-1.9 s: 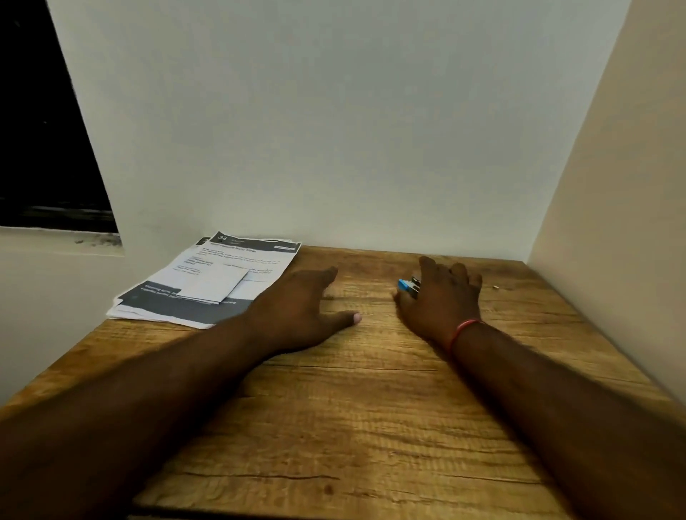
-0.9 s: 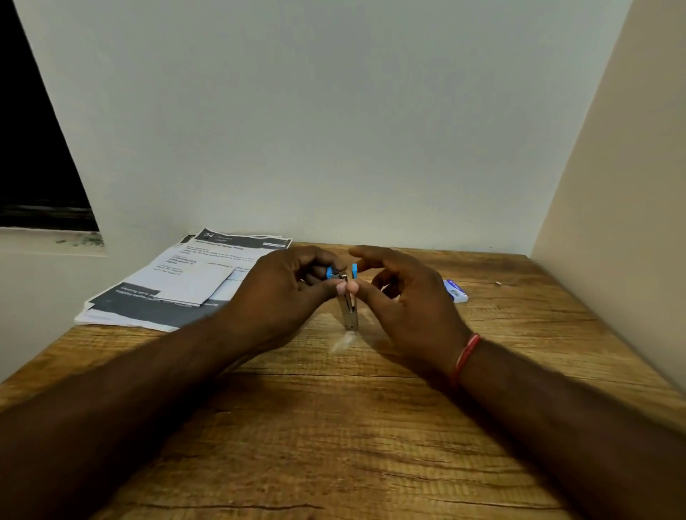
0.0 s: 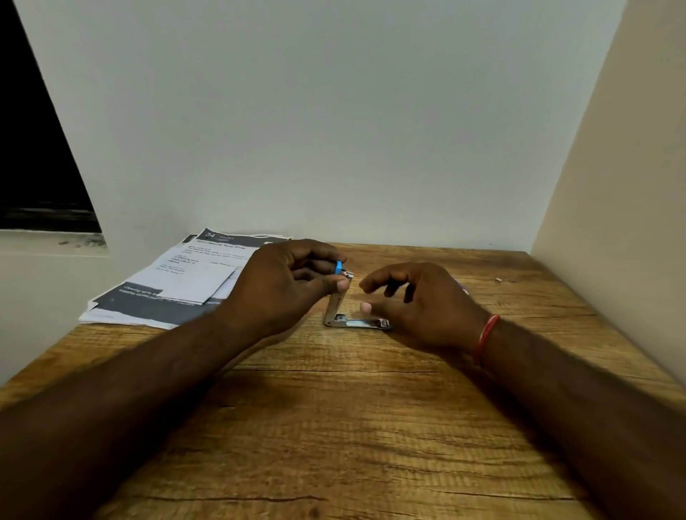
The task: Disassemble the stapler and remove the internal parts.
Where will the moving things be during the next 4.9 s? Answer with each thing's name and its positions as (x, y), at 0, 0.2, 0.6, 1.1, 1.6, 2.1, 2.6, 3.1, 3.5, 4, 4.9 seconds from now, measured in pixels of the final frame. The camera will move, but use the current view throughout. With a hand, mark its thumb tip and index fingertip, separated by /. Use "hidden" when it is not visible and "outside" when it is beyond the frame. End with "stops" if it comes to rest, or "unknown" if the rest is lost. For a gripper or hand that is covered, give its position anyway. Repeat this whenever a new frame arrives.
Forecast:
small metal stapler with blue tips: (339, 311) (343, 315) (338, 317) (345, 309) (344, 322) (356, 315) (358, 314) (359, 315) (356, 315) (344, 319) (341, 320)
left hand: (343, 284)/(338, 260) (356, 293)/(348, 267) (359, 291)/(353, 270) (345, 274)/(337, 261) (337, 325)/(341, 292) (353, 327)/(373, 290) (352, 331)/(353, 303) (351, 329)/(336, 311) stops
right hand: (364, 304)/(365, 289) (361, 292)/(356, 282) (356, 288)/(361, 290) (369, 283)/(369, 285) (386, 287)/(383, 288) (384, 287)/(381, 288) (381, 292)/(378, 292) (382, 290)/(379, 291) (381, 295)/(377, 291) (366, 306)/(367, 306) (357, 294)/(365, 315)

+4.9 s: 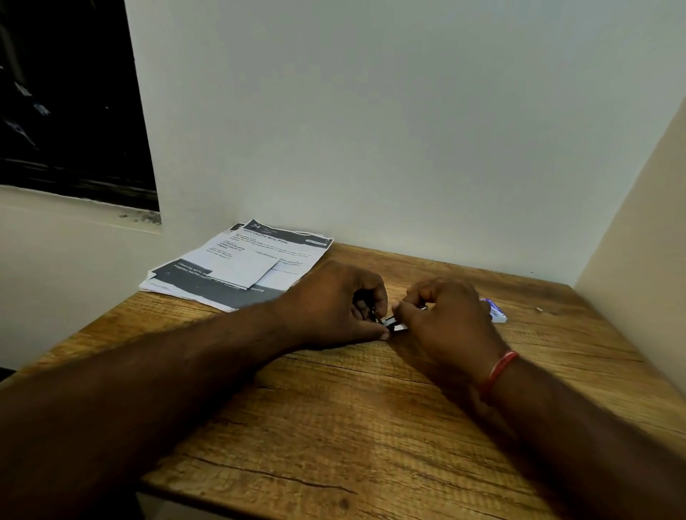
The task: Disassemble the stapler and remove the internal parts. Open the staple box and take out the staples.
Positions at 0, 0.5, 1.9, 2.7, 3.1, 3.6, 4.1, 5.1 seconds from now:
blue staple box: (495, 311) (495, 311) hidden (471, 298) (413, 294) (418, 306) (400, 326) (370, 367)
left hand: (385, 335)/(377, 314) (383, 329)/(376, 313) (378, 328)/(376, 299) (373, 262)/(365, 246) (394, 279)/(386, 289) (403, 293)/(390, 307) (384, 351)/(394, 303) (346, 377)/(352, 348)
right hand: (397, 302)/(402, 323) (384, 309)/(391, 317) (404, 344)/(402, 332) (462, 307)/(468, 300) (405, 304)/(411, 286) (398, 315)/(401, 294) (391, 344)/(391, 311) (400, 355)/(400, 358)

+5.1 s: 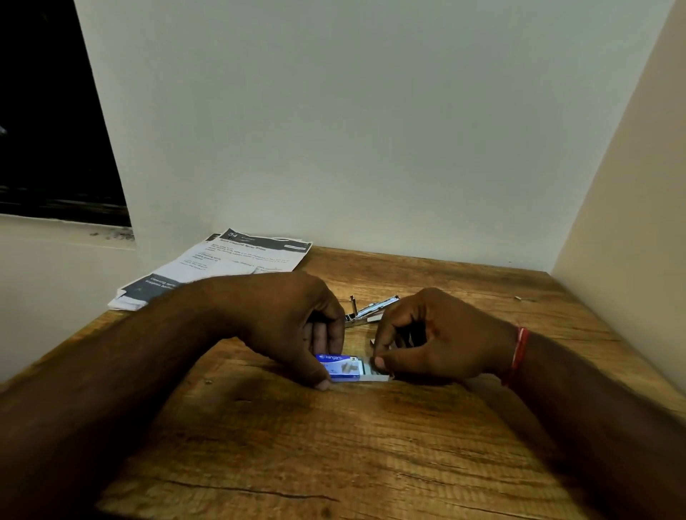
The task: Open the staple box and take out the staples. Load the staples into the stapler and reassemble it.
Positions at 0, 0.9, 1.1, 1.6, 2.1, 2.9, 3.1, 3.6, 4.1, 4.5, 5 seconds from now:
short strip of staples: hidden hidden hidden hidden hidden hidden (363, 346) (366, 316) (369, 287) (380, 287) (374, 304)
left hand: (327, 381)/(332, 352) (331, 384)/(333, 354) (331, 383)/(333, 353) (331, 383)/(333, 353) (331, 383)/(333, 355) (330, 382)/(334, 354) (330, 384)/(333, 354) (370, 299)/(356, 304) (367, 292)/(361, 292) (363, 307)/(355, 283) (352, 323)/(357, 296)
right hand: (381, 354)/(381, 357) (370, 360)/(370, 346) (374, 361)/(367, 350) (378, 360)/(370, 358) (379, 359)/(370, 358) (371, 360)/(366, 357) (370, 338)/(366, 337) (380, 304)/(378, 297) (380, 299)/(376, 281) (388, 288)/(391, 252) (380, 308)/(381, 264)

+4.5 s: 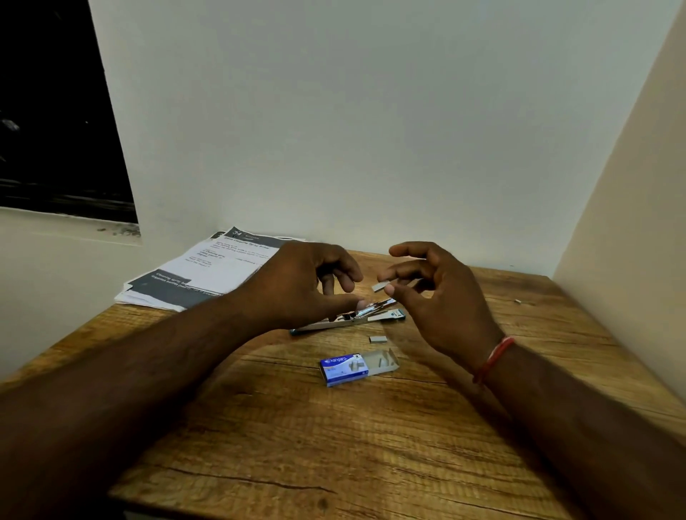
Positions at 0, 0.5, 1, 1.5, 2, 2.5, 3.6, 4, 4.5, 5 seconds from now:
small metal stapler with blue tips: (352, 318) (363, 316) (364, 316) stops
short strip of staples: (381, 286) (375, 304) (373, 308) (370, 311) hidden hidden hidden hidden hidden hidden
left hand: (363, 305)/(356, 282) (352, 322)/(358, 296) (355, 322)/(359, 300) (354, 319)/(361, 300) (358, 315)/(357, 301) (355, 315)/(356, 309) (354, 315)/(355, 311) (353, 315)/(354, 312) (355, 316)/(355, 310) (358, 316)/(358, 307)
right hand: (389, 288)/(393, 253) (380, 307)/(382, 264) (380, 311)/(376, 270) (388, 304)/(374, 276) (376, 320)/(358, 302) (388, 314)/(381, 303) (376, 324)/(373, 307) (384, 317)/(382, 305) (385, 316)/(377, 298) (375, 333)/(364, 304)

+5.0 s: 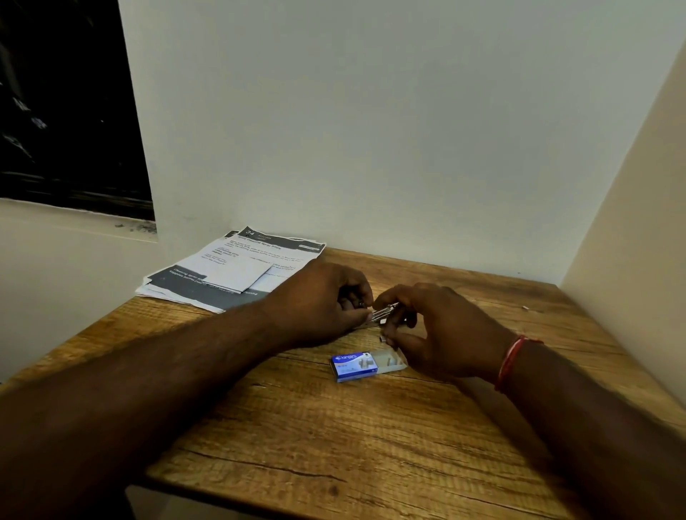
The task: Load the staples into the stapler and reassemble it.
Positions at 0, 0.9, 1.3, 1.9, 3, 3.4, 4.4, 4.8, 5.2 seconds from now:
short strip of staples: (384, 339) (379, 357) stops
left hand: (367, 315)/(369, 307) (367, 315)/(368, 306) (369, 311)/(369, 300) (376, 315)/(375, 304) (355, 329)/(352, 316) (356, 328)/(360, 314) (361, 329)/(369, 309) (375, 329)/(389, 306) (378, 329)/(383, 310)
right hand: (384, 333)/(374, 304) (380, 359)/(367, 294) (403, 313)/(404, 280) (411, 302)/(410, 298) (406, 306)/(400, 296) (401, 311)/(392, 292) (401, 313)/(392, 311) (403, 314)/(397, 315) (402, 313)/(395, 316)

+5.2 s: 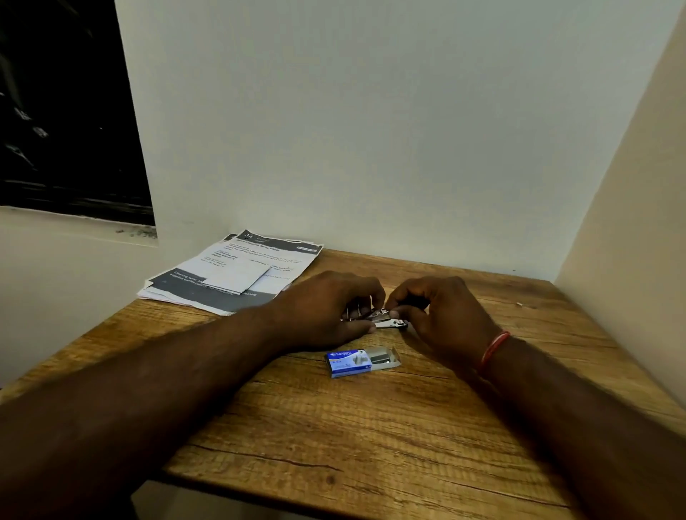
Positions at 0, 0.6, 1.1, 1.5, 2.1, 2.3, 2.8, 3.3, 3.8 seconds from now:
left hand: (374, 326)/(378, 308) (369, 319)/(360, 305) (368, 320)/(362, 306) (371, 320)/(368, 306) (377, 316)/(377, 316) (371, 317)/(375, 314) (371, 322)/(385, 305) (365, 363)/(345, 343) (360, 373)/(348, 346)
right hand: (398, 311)/(390, 314) (395, 313)/(383, 313) (391, 315)/(384, 316) (396, 315)/(388, 314) (397, 313)/(390, 313) (397, 314)/(390, 304) (398, 312)/(390, 290) (387, 354)/(382, 350) (380, 353)/(379, 352)

